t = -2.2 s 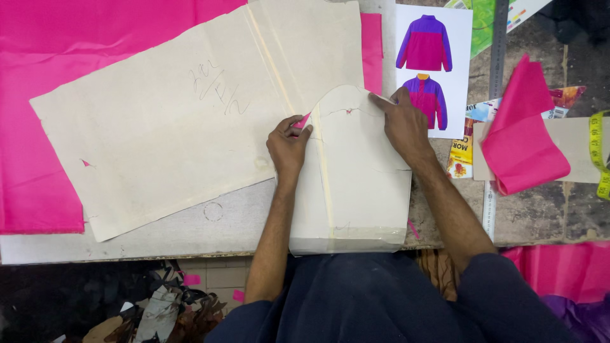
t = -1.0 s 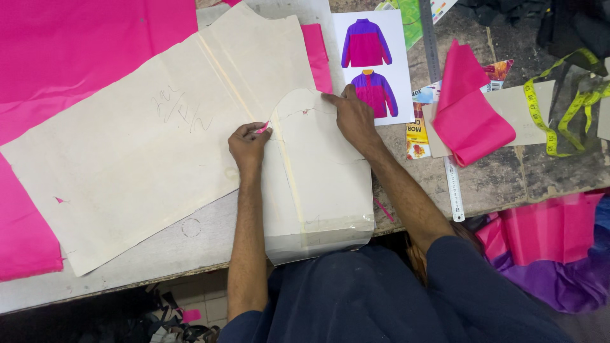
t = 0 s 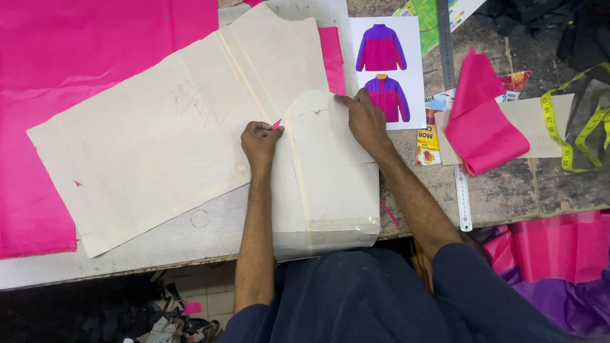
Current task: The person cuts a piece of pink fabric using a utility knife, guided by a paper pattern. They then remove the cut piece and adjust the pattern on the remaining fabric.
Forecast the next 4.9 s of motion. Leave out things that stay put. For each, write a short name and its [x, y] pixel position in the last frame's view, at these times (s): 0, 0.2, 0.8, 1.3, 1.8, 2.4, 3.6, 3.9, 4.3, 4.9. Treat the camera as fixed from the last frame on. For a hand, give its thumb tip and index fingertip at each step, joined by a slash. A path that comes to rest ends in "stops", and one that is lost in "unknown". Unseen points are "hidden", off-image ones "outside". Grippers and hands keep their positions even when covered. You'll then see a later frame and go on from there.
left hand: [281, 129]/[270, 130] [279, 127]/[269, 129] [279, 126]/[270, 128] [279, 124]/[270, 125] [282, 128]/[273, 125] [280, 148]/[269, 138] [282, 148]/[273, 137] [281, 147]/[275, 136] [284, 138]/[281, 127] [277, 138]/[269, 131]
right hand: [355, 108]/[340, 97] [356, 108]/[339, 97] [353, 105]/[336, 94] [347, 104]/[333, 91] [349, 102]/[334, 90] [366, 104]/[369, 80] [322, 118]/[311, 89] [323, 113]/[314, 90] [333, 114]/[325, 96] [331, 114]/[325, 93]

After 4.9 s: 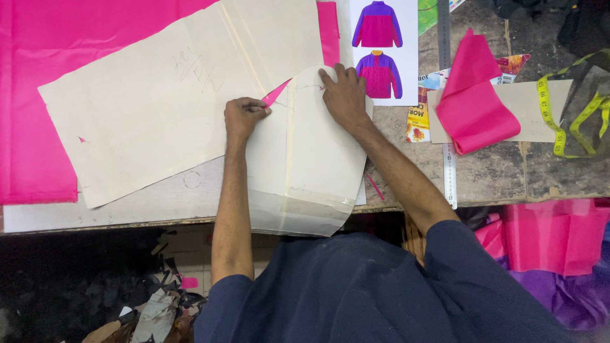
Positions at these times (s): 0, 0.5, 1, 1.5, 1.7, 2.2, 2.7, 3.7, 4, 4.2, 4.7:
cardboard sleeve pattern with rounded top: [307, 164] [307, 164] [305, 164] [303, 163] [303, 164] [347, 150] [401, 81] [439, 72] stops
left hand: [272, 110]/[265, 103] [270, 108]/[266, 103] [270, 105]/[267, 103] [272, 105]/[267, 103] [270, 105]/[268, 102] [302, 106]/[301, 97] outside unknown
right hand: [326, 89]/[321, 67] [327, 90]/[321, 68] [328, 88]/[320, 66] [329, 94]/[332, 61] [360, 103]/[376, 74] [360, 201]/[361, 189] [439, 161]/[470, 131] [359, 161]/[357, 149] [362, 164]/[361, 152] [365, 166]/[366, 155] [522, 173]/[539, 159]

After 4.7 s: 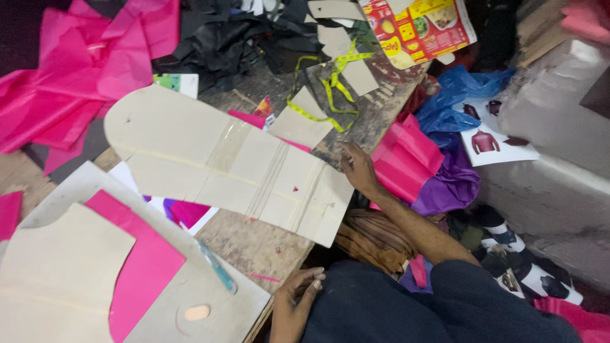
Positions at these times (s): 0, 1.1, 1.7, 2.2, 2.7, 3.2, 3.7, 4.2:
cardboard sleeve pattern with rounded top: [227, 160] [227, 160] [227, 160] [227, 160] [227, 160] [229, 150] [225, 138] [247, 214]
taped cardboard bodice pattern with red and yellow printed back: [417, 27] [413, 20] [328, 36] [155, 70] [63, 296] outside outside outside
left hand: [319, 283]/[321, 269] [312, 219]/[310, 213] [317, 206]/[318, 194] [339, 196]/[269, 169] outside outside outside [126, 311]/[122, 297]
right hand: [341, 159]/[338, 143] [447, 21]/[459, 29] unknown

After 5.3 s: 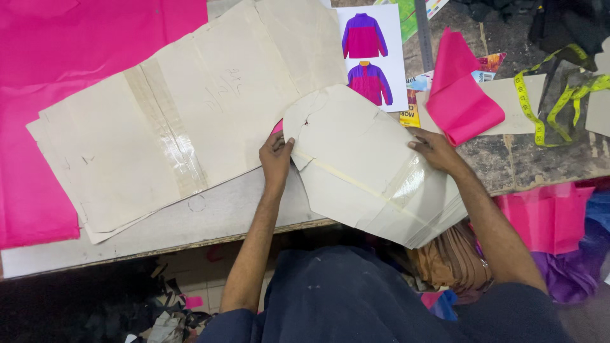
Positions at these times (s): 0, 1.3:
cardboard sleeve pattern with rounded top: [376, 167] [396, 180]
left hand: [292, 139]/[288, 132] [427, 182]/[456, 154]
right hand: [407, 144]/[407, 127] [463, 168]/[461, 158]

